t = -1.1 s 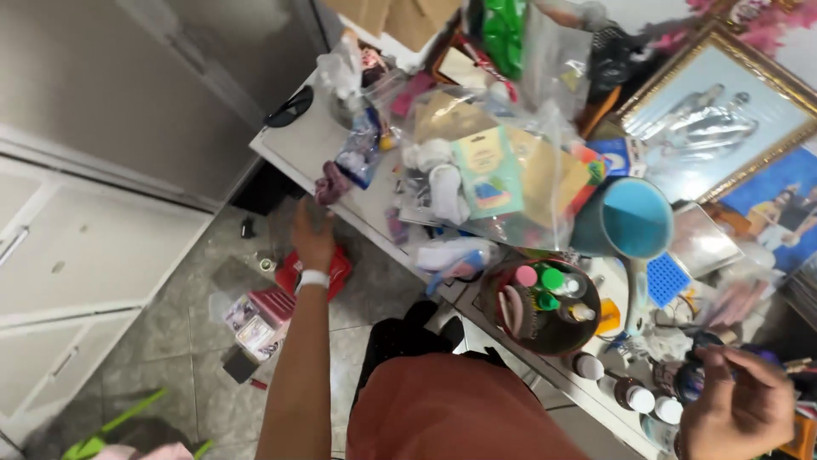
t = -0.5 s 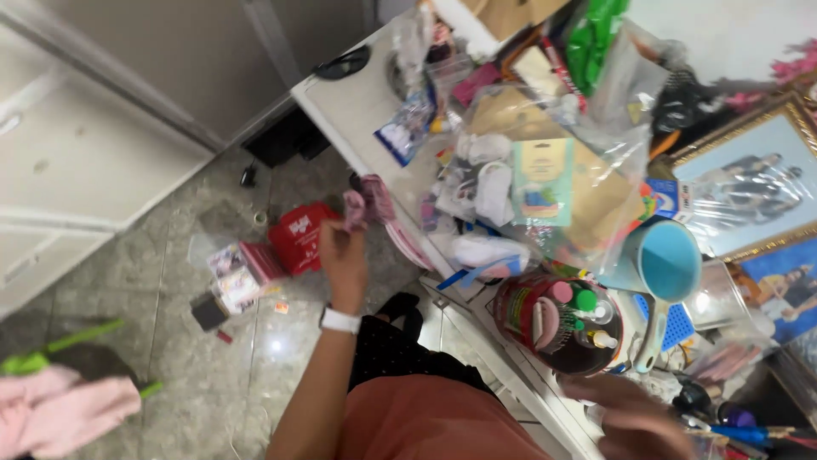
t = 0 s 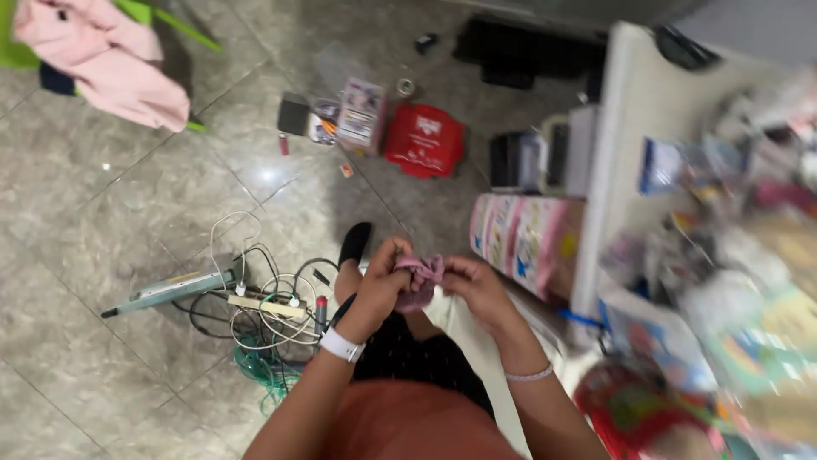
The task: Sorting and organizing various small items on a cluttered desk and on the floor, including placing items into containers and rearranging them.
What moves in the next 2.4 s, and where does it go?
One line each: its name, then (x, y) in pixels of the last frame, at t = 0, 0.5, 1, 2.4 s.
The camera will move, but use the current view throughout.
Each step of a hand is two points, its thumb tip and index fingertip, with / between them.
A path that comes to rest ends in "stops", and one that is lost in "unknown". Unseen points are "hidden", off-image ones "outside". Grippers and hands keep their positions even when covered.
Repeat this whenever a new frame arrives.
pink fabric scrunchie: (419, 277) (395, 174) (404, 184) hidden
left hand: (409, 279)/(411, 259) (370, 174)/(374, 180) (370, 153)/(370, 158) (355, 157)/(356, 161)
right hand: (436, 277)/(431, 264) (401, 176)/(404, 177) (408, 189)/(412, 185) (371, 183)/(366, 160)

